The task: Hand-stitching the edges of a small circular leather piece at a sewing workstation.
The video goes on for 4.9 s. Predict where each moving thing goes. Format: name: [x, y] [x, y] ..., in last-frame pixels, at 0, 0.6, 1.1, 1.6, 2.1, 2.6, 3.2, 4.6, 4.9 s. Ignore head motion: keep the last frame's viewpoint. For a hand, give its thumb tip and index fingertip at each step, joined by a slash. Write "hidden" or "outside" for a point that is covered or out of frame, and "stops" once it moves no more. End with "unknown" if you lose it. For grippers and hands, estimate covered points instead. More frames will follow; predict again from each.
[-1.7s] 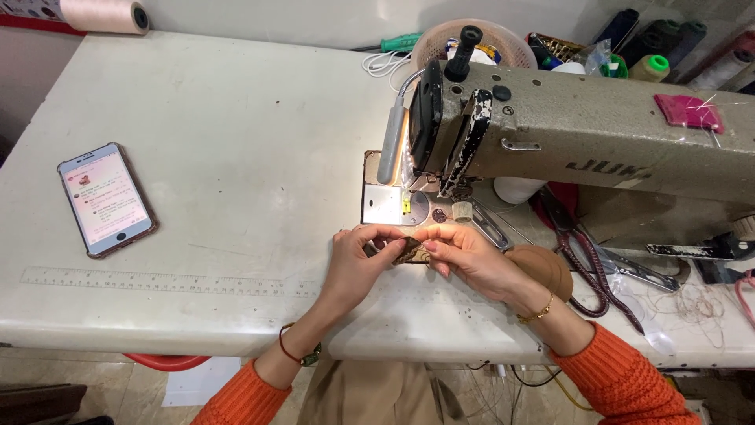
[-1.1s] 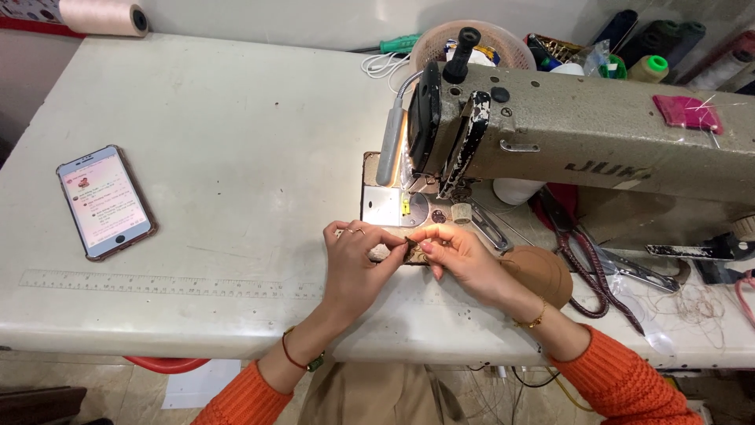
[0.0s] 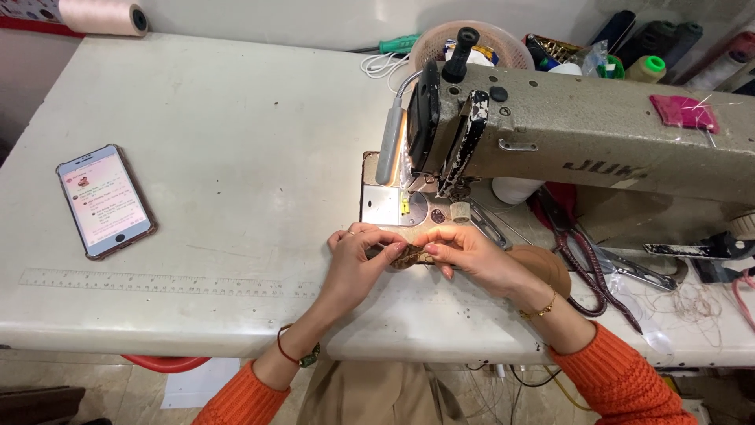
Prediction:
right hand: [422, 248]/[411, 247] [426, 240]/[414, 237] [426, 239]/[413, 235] [425, 239]/[412, 230] [420, 243]/[412, 233] [421, 245]/[411, 240] [423, 243]/[415, 241] [425, 239]/[409, 232] [427, 243]/[411, 242]

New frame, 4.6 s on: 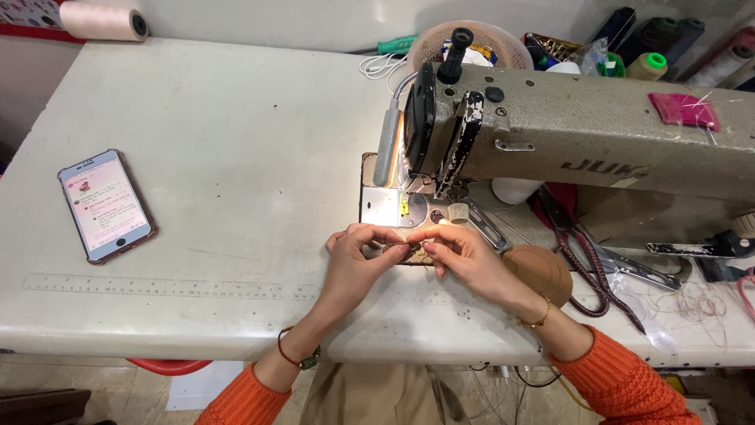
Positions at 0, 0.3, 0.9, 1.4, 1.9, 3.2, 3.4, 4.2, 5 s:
small gathered brown leather piece: [410, 250] [409, 254] [408, 260] [412, 257] [411, 266] [409, 272] [409, 268] [410, 274] [412, 254]
hand sewing needle with brown thread: [420, 244] [421, 247] [422, 252] [424, 248] [425, 259] [420, 263] [421, 259] [422, 264] [422, 246]
left hand: [407, 249]/[401, 243] [406, 247]/[405, 243] [408, 247]/[409, 249] [409, 253]/[407, 246] [410, 258]/[412, 255] [409, 257]/[410, 262] [411, 254]/[412, 260] [412, 263]/[411, 268] [414, 255]/[414, 251]
right hand: [422, 241]/[407, 234] [424, 245]/[409, 243] [428, 247]/[415, 250] [428, 245]/[414, 247] [428, 249]/[415, 257] [424, 259]/[418, 263] [425, 253]/[417, 257] [427, 256]/[419, 263] [425, 245]/[416, 249]

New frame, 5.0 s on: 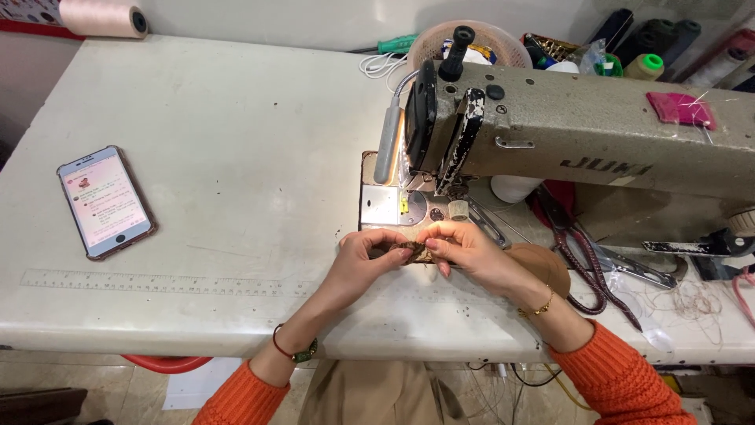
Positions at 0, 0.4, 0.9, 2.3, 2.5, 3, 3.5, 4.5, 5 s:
small gathered brown leather piece: [412, 251] [412, 254] [407, 247] [400, 327] [390, 332] [359, 313] [332, 315] [362, 398] [386, 411]
hand sewing needle with brown thread: [422, 244] [423, 248] [423, 245] hidden [420, 322] hidden hidden [402, 389] [408, 390]
left hand: [414, 253]/[414, 249] [413, 255]/[416, 252] [407, 245]/[409, 237] [408, 325]/[410, 314] [399, 323]/[406, 312] [366, 309]/[374, 293] [335, 318]/[342, 294] [352, 371]/[374, 385] [395, 398]/[396, 423]
right hand: [425, 243]/[416, 247] [424, 245]/[415, 248] [428, 243]/[421, 232] [413, 333]/[411, 331] [429, 395]/[424, 389] [497, 424]/[497, 423] [631, 379]/[614, 368] [406, 380]/[401, 396] [441, 353]/[439, 368]

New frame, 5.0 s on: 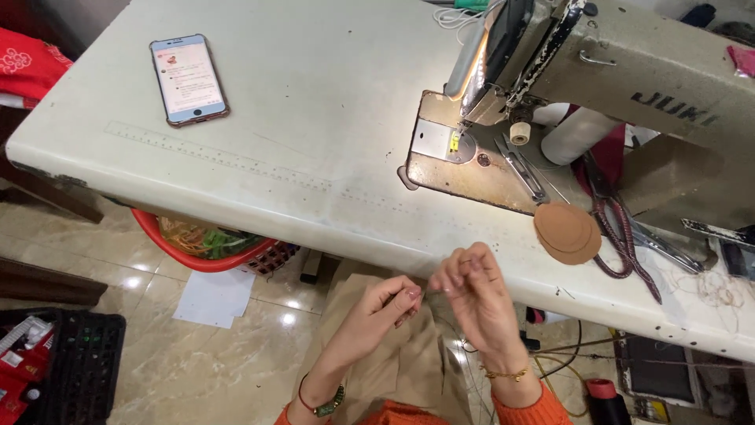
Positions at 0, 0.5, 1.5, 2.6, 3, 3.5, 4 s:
small gathered brown leather piece: [408, 302] [403, 285] [400, 276] [414, 281] [412, 278] [419, 281] [417, 284]
hand sewing needle with brown thread: [432, 288] [435, 273] [424, 270] [427, 276] [426, 274] [439, 279] hidden
left hand: [419, 291]/[415, 314] [415, 290]/[424, 264] [398, 269]/[404, 260] [417, 288]/[426, 273] [416, 282]/[419, 276] [415, 288]/[414, 279] [441, 301]/[435, 280]
right hand: [469, 261]/[466, 272] [477, 254]/[470, 271] [433, 281]/[431, 262] [432, 279]/[425, 275] [427, 283]/[426, 271] [441, 272]/[441, 277] [434, 280]/[442, 287]

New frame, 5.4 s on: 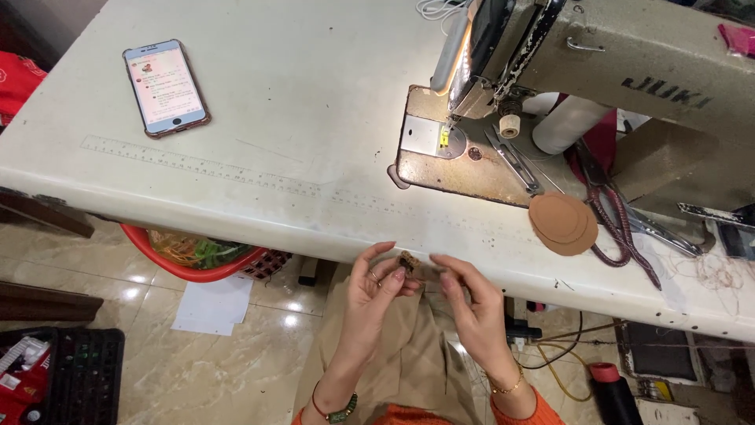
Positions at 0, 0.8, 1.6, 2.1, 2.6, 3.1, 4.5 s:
small gathered brown leather piece: [407, 263] [414, 287] [407, 287] [404, 289] [404, 293] [409, 298] [425, 301]
hand sewing needle with brown thread: [427, 267] hidden [423, 284] [429, 289] [433, 282] [443, 279] [443, 278]
left hand: [400, 273]/[395, 246] [415, 291]/[415, 287] [400, 285]/[393, 279] [414, 292]/[414, 281] [416, 294]/[414, 292] [417, 301]/[415, 298] [418, 313]/[417, 312]
right hand: [442, 278]/[431, 262] [426, 285]/[420, 284] [428, 288]/[417, 281] [437, 281]/[433, 289] [468, 269]/[455, 277] [482, 274]/[477, 283] [440, 291]/[454, 316]

